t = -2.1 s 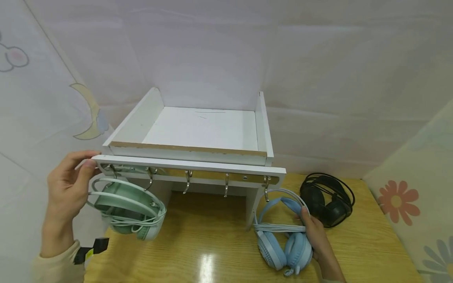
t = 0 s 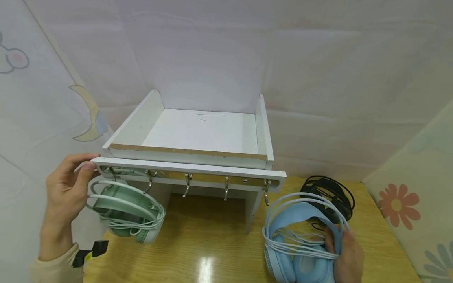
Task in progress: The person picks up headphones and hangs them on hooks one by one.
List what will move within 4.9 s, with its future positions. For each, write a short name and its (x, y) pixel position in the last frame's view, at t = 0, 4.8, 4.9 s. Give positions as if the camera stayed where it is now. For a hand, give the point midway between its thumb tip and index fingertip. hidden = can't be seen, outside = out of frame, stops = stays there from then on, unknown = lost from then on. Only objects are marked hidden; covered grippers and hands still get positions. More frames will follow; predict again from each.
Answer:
light blue headphones: (303, 241) (258, 243) (258, 244)
right hand: (346, 233) (306, 236) (306, 235)

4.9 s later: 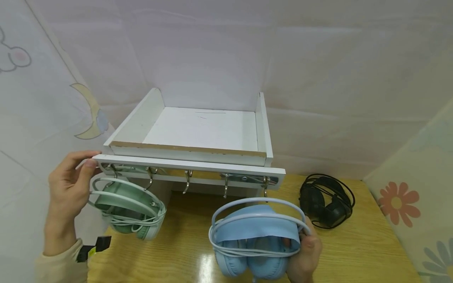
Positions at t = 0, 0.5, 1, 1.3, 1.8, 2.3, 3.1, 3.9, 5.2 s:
light blue headphones: (257, 240) (253, 235) (244, 233) (237, 232) (228, 232) (221, 232) (211, 231) (206, 232) (199, 229)
right hand: (305, 232) (302, 229) (292, 226) (283, 225) (275, 223) (268, 225) (256, 223) (248, 223) (237, 220)

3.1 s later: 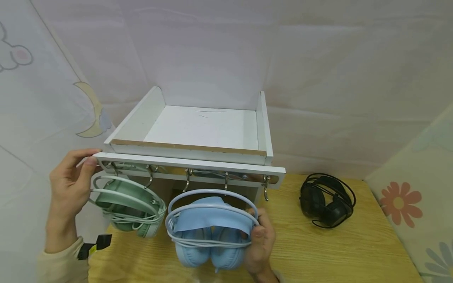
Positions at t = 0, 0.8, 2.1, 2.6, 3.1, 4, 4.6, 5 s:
light blue headphones: (211, 230) (206, 230) (198, 227) (196, 226) (195, 223) (194, 219) stops
right hand: (256, 221) (247, 222) (237, 219) (233, 217) (232, 214) (230, 211) stops

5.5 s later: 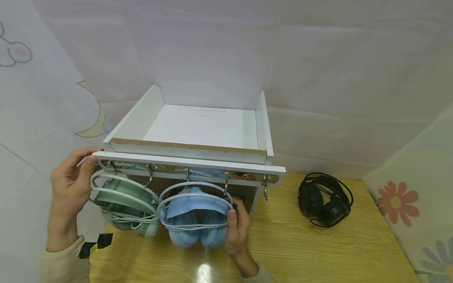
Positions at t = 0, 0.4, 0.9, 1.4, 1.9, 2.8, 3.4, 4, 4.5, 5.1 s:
right hand: (232, 204) (232, 202) (236, 201) (245, 205) (254, 208) (291, 209) (309, 215) (329, 214) (332, 209) (345, 207)

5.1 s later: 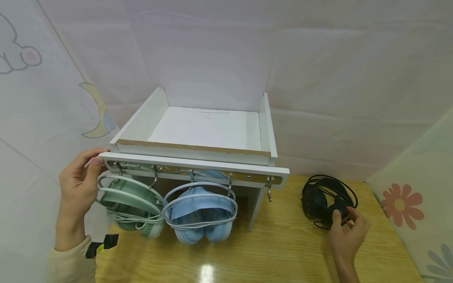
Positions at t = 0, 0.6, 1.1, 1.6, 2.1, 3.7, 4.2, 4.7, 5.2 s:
black headphones: (328, 201) (328, 201) (328, 201) (328, 201) (328, 202) (332, 204) (333, 204) (334, 205) (339, 206)
right hand: (350, 210) (355, 204) (361, 201) (362, 199) (356, 197) (355, 200) (358, 198) (364, 200) (371, 199)

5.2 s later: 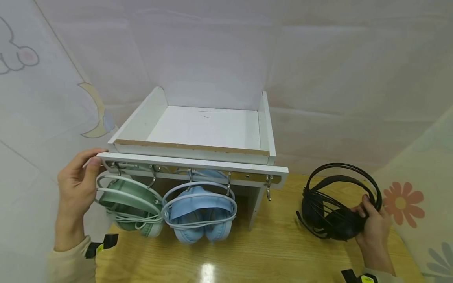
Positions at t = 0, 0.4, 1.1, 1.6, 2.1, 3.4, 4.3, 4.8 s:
black headphones: (338, 204) (343, 209) (345, 213) (345, 218) (343, 225) (325, 237) (310, 240) (300, 241)
right hand: (370, 197) (379, 203) (385, 206) (384, 214) (385, 216) (371, 237) (354, 239) (341, 238)

